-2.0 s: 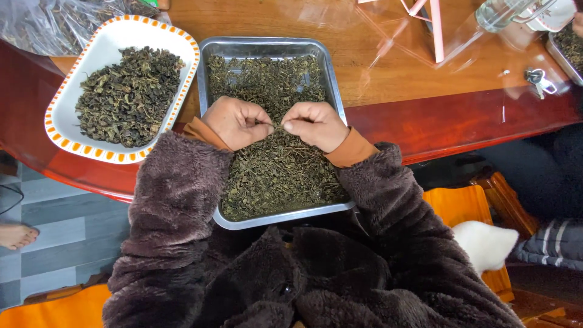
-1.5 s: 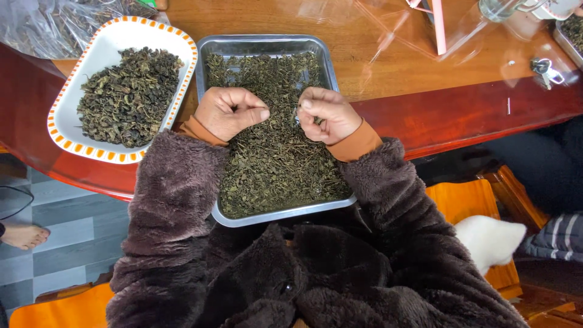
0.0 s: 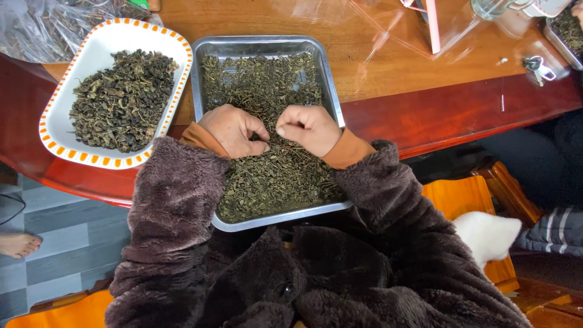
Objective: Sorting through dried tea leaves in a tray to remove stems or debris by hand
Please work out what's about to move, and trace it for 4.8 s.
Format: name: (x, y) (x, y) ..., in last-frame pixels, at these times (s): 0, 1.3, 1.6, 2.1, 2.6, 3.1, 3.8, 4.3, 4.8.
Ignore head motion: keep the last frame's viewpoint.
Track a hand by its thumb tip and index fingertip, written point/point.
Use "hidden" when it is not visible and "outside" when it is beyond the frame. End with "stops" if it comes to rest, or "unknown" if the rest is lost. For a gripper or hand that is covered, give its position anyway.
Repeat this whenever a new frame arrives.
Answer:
left hand: (265, 146)/(271, 141) (262, 149)/(267, 144) (263, 152)/(269, 147) (264, 119)/(266, 124) (246, 104)/(249, 105) (244, 104)/(249, 107) (241, 107)/(248, 104) (236, 99)/(245, 91) (239, 100)/(248, 93)
right hand: (279, 125)/(275, 129) (280, 138)/(275, 139) (279, 141)/(276, 143) (296, 119)/(290, 115) (284, 145)/(278, 140) (281, 126)/(281, 128) (299, 112)/(294, 114) (260, 147)/(251, 146) (271, 131)/(270, 132)

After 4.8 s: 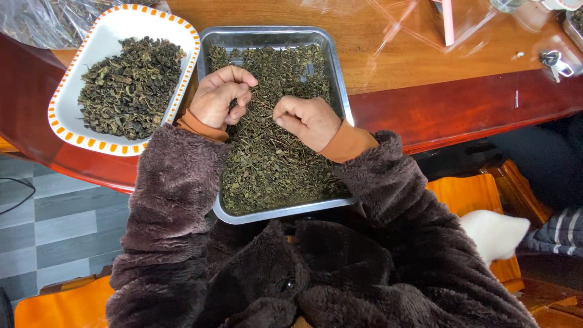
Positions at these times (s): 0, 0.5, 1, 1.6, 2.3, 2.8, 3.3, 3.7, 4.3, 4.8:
left hand: (246, 88)/(255, 81) (249, 90)/(259, 84) (274, 118)/(276, 113) (279, 128)/(287, 123) (280, 133)/(283, 131) (282, 129)/(283, 128) (284, 124)/(281, 125) (284, 122)/(285, 120) (286, 123)/(283, 124) (284, 126)/(284, 126)
right hand: (277, 120)/(276, 121) (277, 127)/(276, 129) (299, 94)/(303, 101) (301, 97)/(296, 96) (352, 25)/(352, 23) (343, 24)/(348, 31) outside (113, 62)/(104, 40) (368, 49)/(370, 49) (358, 46)/(364, 53)

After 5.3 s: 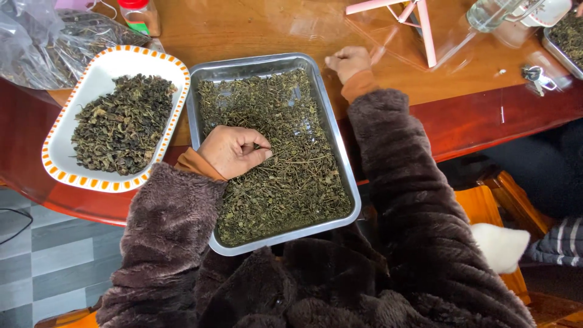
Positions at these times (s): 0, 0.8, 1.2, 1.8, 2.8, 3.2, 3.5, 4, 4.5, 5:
left hand: (271, 154)/(269, 153) (258, 128)/(257, 126) (248, 120)/(248, 115) (252, 129)/(256, 126) (247, 123)/(250, 119) (249, 128)/(251, 123) (262, 148)/(263, 145) (256, 142)/(259, 144) (240, 124)/(248, 124) (223, 120)/(233, 116)
right hand: (327, 60)/(329, 61) (312, 76)/(312, 81) (271, 125)/(267, 125) (288, 105)/(288, 105) (260, 161)/(251, 156) (266, 135)/(260, 135) (287, 116)/(282, 114) (285, 117)/(287, 121) (266, 156)/(257, 146) (270, 155)/(264, 154)

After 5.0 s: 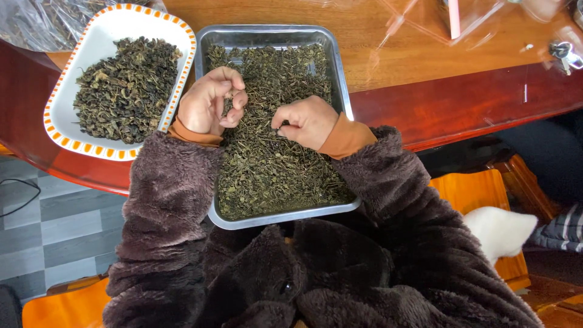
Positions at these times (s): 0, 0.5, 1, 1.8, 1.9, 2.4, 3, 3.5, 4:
left hand: (230, 88)/(241, 84) (237, 89)/(247, 88) (240, 89)/(250, 88) (244, 84)/(255, 88) stops
right hand: (279, 127)/(273, 126) (278, 123)/(274, 124) (294, 102)/(286, 100) (292, 110)/(282, 104) (289, 112)/(280, 110) (287, 121)/(279, 115) (284, 118)/(286, 123) (261, 150)/(258, 144) (288, 98)/(279, 98)

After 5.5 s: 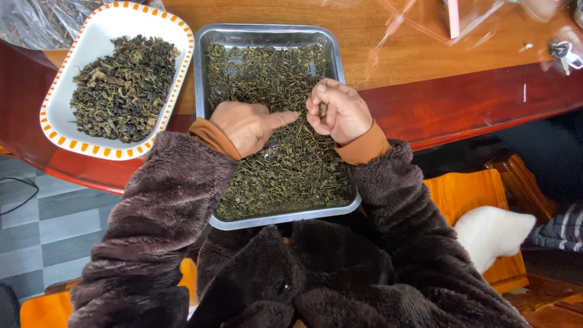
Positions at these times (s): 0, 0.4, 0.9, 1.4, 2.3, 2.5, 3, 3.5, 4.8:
left hand: (263, 122)/(295, 115) (246, 104)/(259, 106) (252, 104)/(260, 102) (263, 116)/(273, 124) (236, 86)/(250, 81) (235, 87)/(249, 82) (236, 88)/(249, 83) (237, 87)/(249, 83) outside
right hand: (316, 90)/(313, 99) (316, 102)/(307, 99) (285, 120)/(286, 121) (305, 95)/(297, 95) (277, 97)/(265, 97) (277, 101)/(271, 102) (285, 90)/(278, 90) (288, 85)/(282, 87) (276, 99)/(277, 106)

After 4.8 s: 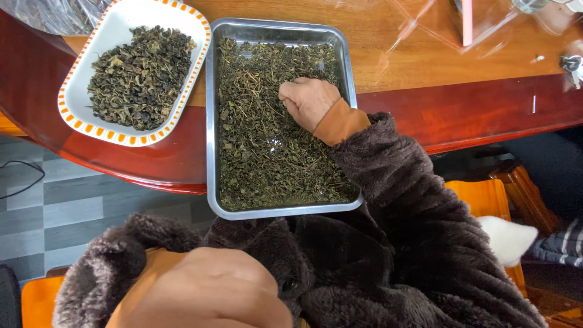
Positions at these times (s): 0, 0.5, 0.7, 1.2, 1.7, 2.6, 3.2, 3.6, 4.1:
left hand: outside (278, 123)/(263, 134) (248, 97)/(243, 104) (252, 96)/(249, 102) (284, 83)/(282, 83) (291, 106)/(302, 104) (292, 109)/(282, 118) (279, 77)/(283, 82) (260, 66)/(265, 64)
right hand: (287, 96)/(288, 102) (308, 83)/(305, 89) (337, 99)/(326, 109) (322, 83)/(321, 84) (312, 127)/(316, 127) (309, 91)/(308, 86) (311, 89)/(309, 85) (317, 83)/(315, 76) (301, 116)/(299, 116)

